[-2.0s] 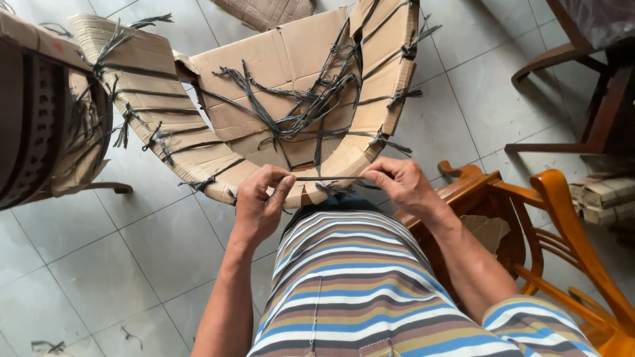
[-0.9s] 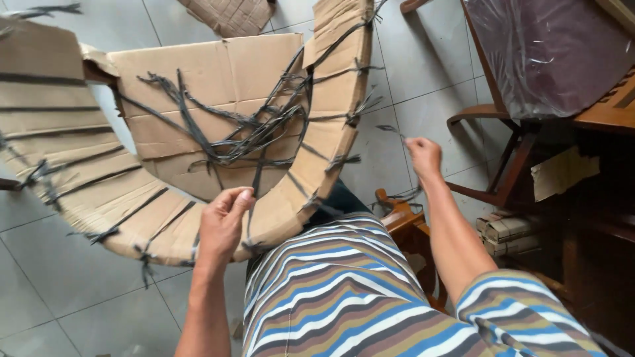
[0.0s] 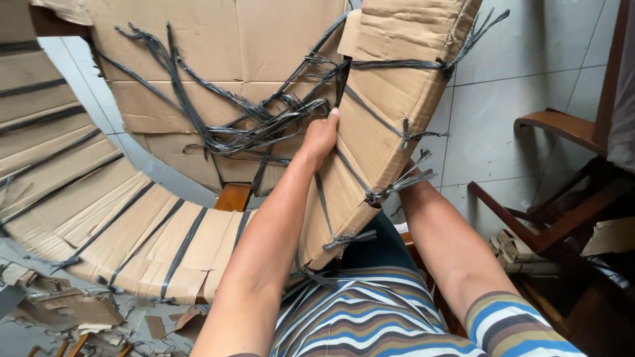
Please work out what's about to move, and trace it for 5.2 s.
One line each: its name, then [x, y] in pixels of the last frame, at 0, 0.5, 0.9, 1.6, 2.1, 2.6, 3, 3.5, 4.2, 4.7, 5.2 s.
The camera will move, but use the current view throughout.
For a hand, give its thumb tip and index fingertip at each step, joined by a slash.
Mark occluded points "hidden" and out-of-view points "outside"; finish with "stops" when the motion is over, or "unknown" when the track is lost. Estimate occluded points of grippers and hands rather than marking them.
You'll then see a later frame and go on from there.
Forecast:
dark plastic tying string: [335, 103] [306, 110] [423, 153] [384, 196] [385, 167] [379, 152] [380, 158] [372, 168] [391, 169] [401, 186] [401, 167]
left hand: [342, 112]/[342, 126] [295, 105]/[305, 107] [335, 133]/[344, 137] [354, 167]/[363, 171] [395, 168]/[401, 155] [379, 151]/[379, 162] [379, 154]/[383, 161] [364, 151]/[361, 132] [381, 173]/[376, 174] [372, 183]/[373, 199] [381, 160]/[384, 164]
right hand: [366, 139]/[363, 141] [383, 146]/[381, 144] [442, 146]/[431, 154] [413, 207]/[409, 204] [396, 185]/[396, 185] [398, 186]/[392, 165] [388, 184]/[395, 171] [381, 184]/[382, 178] [412, 172]/[406, 162] [432, 175]/[429, 176] [430, 163]/[429, 164]

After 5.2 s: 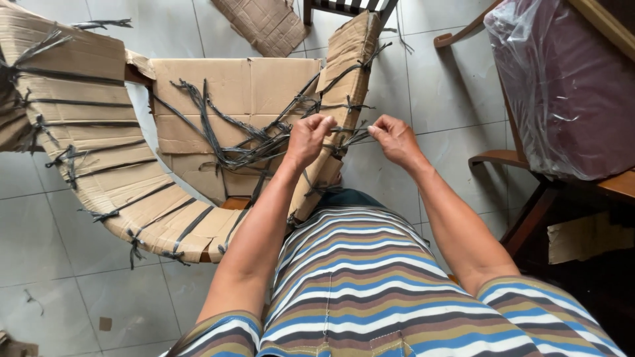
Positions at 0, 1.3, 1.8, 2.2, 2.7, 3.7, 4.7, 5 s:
dark plastic tying string: [351, 130] [350, 131] [362, 128] [350, 117] [350, 118] [340, 113] [342, 119] [342, 123]
left hand: [335, 118]/[339, 125] [329, 138]/[327, 137] [351, 120]/[352, 123] [354, 128]/[352, 126] [351, 128]/[347, 127] [351, 122]/[350, 121] [340, 127]/[338, 106] [338, 125]/[338, 109]
right hand: [371, 129]/[372, 132] [371, 130]/[371, 133] [386, 124]/[384, 131] [356, 109]/[355, 121] [355, 122]/[345, 113] [349, 122]/[335, 102] [346, 121]/[340, 113] [348, 123]/[343, 119]

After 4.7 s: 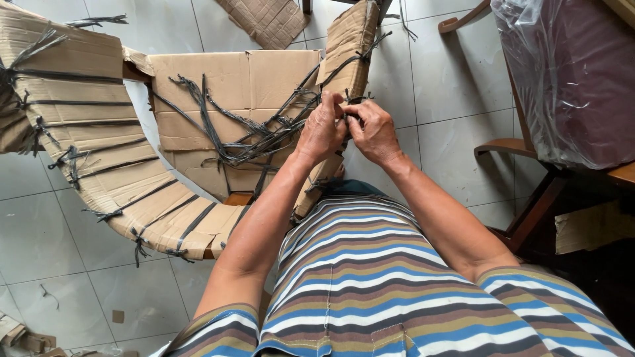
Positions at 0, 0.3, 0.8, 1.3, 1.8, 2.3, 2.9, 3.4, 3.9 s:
left hand: [342, 122]/[339, 101] [340, 120]/[340, 104] [345, 125]/[343, 120] [340, 119]/[338, 122] [334, 124]/[329, 124] [300, 190]/[304, 187] [247, 208]/[244, 202] [245, 207]/[249, 206] [242, 210]/[252, 212]
right hand: [349, 116]/[342, 109] [350, 118]/[345, 114] [348, 116]/[344, 115] [351, 114]/[349, 111] [376, 112]/[378, 119] [424, 176]/[424, 183] [385, 172]/[388, 172] [361, 182]/[362, 182] [362, 192]/[363, 191]

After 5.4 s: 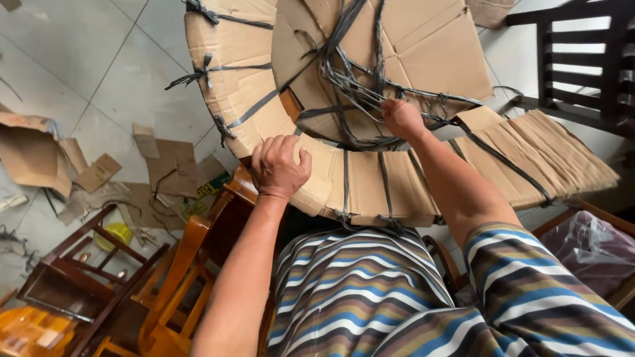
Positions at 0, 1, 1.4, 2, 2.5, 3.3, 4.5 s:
dark plastic tying string: [377, 102] [370, 85] [391, 139] [347, 192] [368, 195] [369, 203] [350, 198]
left hand: [300, 151]/[297, 142] [298, 150]/[297, 140] [305, 141]/[300, 134] [292, 96]/[306, 112] [217, 74]/[234, 91] [175, 73]/[199, 89] [164, 114]/[176, 121]
right hand: [384, 111]/[381, 107] [381, 86]/[378, 88] [407, 147]/[402, 130] [388, 235]/[389, 219] [486, 255]/[465, 261] [500, 265]/[481, 271] [499, 270]/[482, 273]

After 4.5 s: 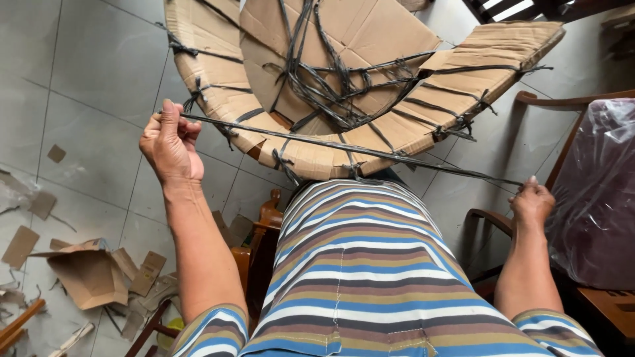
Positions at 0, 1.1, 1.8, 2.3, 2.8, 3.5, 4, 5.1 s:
dark plastic tying string: [347, 148] [287, 155] [302, 172] [423, 192] [394, 211] [305, 126] [301, 105] [316, 154]
left hand: [167, 102]/[178, 112] [264, 138]/[261, 141] [267, 146]/[263, 157] [308, 117]/[299, 132] [306, 141]/[297, 142] [315, 133]/[305, 141] [311, 109]/[311, 115] [306, 159]/[309, 160]
right hand: [535, 176]/[521, 188] [307, 163]/[298, 154] [335, 186]/[331, 183] [440, 188]/[436, 186] [394, 217]/[391, 217] [309, 192]/[310, 195] [305, 185]/[308, 190] [307, 156]/[302, 163]

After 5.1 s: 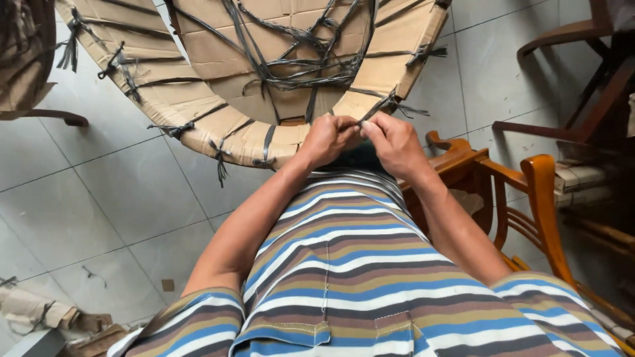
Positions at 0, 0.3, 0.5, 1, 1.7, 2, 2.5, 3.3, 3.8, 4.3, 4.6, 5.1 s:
dark plastic tying string: [365, 117] [354, 126] [356, 115] [352, 112] [360, 112] [355, 114] [352, 116] [358, 124] [358, 133] [356, 132] [359, 136] [361, 133]
left hand: [359, 129]/[361, 128] [364, 136]/[360, 142] [363, 125]/[357, 139] [357, 115]/[353, 130] [363, 102]/[355, 116] [359, 101]/[352, 115] [355, 100]/[351, 98] [349, 126]/[343, 125] [338, 127]/[328, 131] [323, 90]/[320, 112] [348, 114]/[338, 123] [344, 136]/[329, 137]
right hand: [363, 123]/[362, 133] [353, 109]/[351, 119] [360, 100]/[358, 115] [373, 116]/[365, 111] [360, 131]/[366, 116] [358, 133]/[360, 119] [353, 129]/[353, 127] [367, 127]/[367, 126] [382, 146]/[378, 154] [388, 150]/[385, 157] [395, 146]/[392, 155] [399, 140]/[397, 150]

